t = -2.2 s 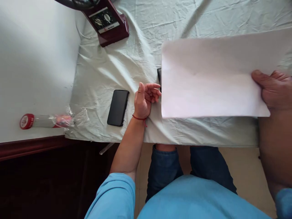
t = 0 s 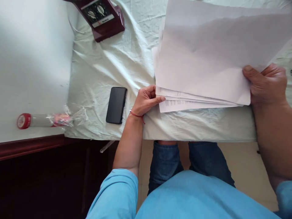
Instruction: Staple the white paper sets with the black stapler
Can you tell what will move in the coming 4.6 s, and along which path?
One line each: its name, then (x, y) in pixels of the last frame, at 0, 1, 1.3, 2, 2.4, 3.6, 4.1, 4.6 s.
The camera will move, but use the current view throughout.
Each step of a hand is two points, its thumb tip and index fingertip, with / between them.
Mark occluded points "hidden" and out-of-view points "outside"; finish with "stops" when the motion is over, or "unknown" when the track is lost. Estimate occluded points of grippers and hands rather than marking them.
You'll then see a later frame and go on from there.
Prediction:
stack of white paper sheets: (212, 58) (212, 55) (212, 60) (210, 65) (208, 52) (201, 70) (201, 72) (200, 74)
left hand: (167, 97)/(163, 96) (155, 88)/(156, 96) (161, 89)/(153, 96) (152, 83)/(152, 98) (156, 90)/(153, 85) (155, 91)/(156, 88) unknown
right hand: (245, 69)/(244, 61) (247, 68)/(247, 59) (244, 71)/(242, 62) (243, 73)/(240, 66) (253, 71)/(253, 64) (232, 83)/(234, 76) unknown

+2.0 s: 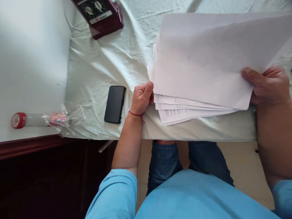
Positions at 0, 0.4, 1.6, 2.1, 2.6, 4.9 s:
stack of white paper sheets: (211, 64) (209, 50) (201, 69) (201, 71) (201, 73) (201, 89)
left hand: (151, 82)/(151, 98) (156, 89)/(153, 84) (154, 90)/(156, 87) unknown
right hand: (244, 72)/(241, 65) (255, 70)/(254, 63) (232, 82)/(234, 75) unknown

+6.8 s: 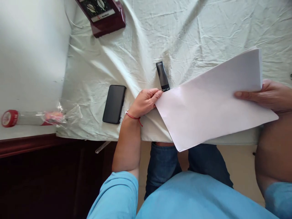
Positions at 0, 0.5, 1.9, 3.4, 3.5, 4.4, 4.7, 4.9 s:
stack of white paper sheets: (216, 102) (219, 102) (220, 105) (219, 95) (217, 86) (210, 101) (214, 70) (212, 84)
left hand: (164, 92)/(163, 101) (164, 96)/(168, 94) (169, 109)/(166, 101) (171, 101)/(165, 98) (171, 101)/(167, 98) (166, 100)/(167, 94) (158, 91)/(160, 99) (164, 88)/(166, 91)
right hand: (236, 97)/(235, 100) (243, 85)/(236, 83) (243, 85)/(237, 84) (254, 78)/(248, 71) (259, 74)/(254, 65) unknown

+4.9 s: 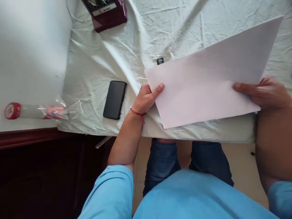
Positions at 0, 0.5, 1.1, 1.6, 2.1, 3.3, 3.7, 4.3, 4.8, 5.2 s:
stack of white paper sheets: (212, 82) (210, 96) (220, 99) (221, 100) (225, 98) (214, 103) (210, 89) (204, 97) (205, 87) (205, 87)
left hand: (164, 85)/(165, 88) (170, 90)/(163, 97) (163, 90)/(156, 82) (162, 91)/(156, 82) (166, 87)/(157, 81) (150, 74)/(154, 76) unknown
right hand: (234, 86)/(233, 84) (238, 86)/(233, 88) (244, 85)/(241, 87) (244, 86)/(241, 89) (249, 83)/(245, 85) (244, 91)/(236, 92) (243, 83)/(234, 82) (235, 85)/(229, 79) (239, 79)/(234, 73) (237, 80)/(233, 75)

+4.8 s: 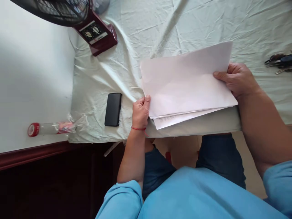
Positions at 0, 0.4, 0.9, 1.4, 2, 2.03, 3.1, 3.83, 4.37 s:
stack of white paper sheets: (189, 86) (187, 87) (191, 81) (192, 78) (193, 75) (193, 75) (192, 70) (188, 71) (180, 57)
right hand: (214, 75)/(211, 70) (213, 76)/(210, 72) (217, 72)/(215, 70) (219, 70)/(218, 64) (221, 68)/(221, 62) (221, 68)/(221, 62) (222, 67)/(222, 61) (221, 69)/(219, 61) (227, 61)/(225, 56)

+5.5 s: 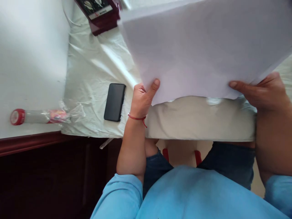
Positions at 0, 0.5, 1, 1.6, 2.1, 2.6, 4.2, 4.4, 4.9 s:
stack of white paper sheets: (202, 52) (207, 103) (204, 87) (205, 52) (200, 61) (211, 81) (216, 90) (216, 92) (215, 102)
left hand: (158, 79)/(159, 83) (167, 96)/(166, 96) (164, 84)/(165, 83) (161, 93)/(159, 88) (159, 94)/(158, 89) (166, 102)/(165, 90) (167, 93)/(158, 99) (166, 95)/(160, 98) (162, 98)/(162, 104)

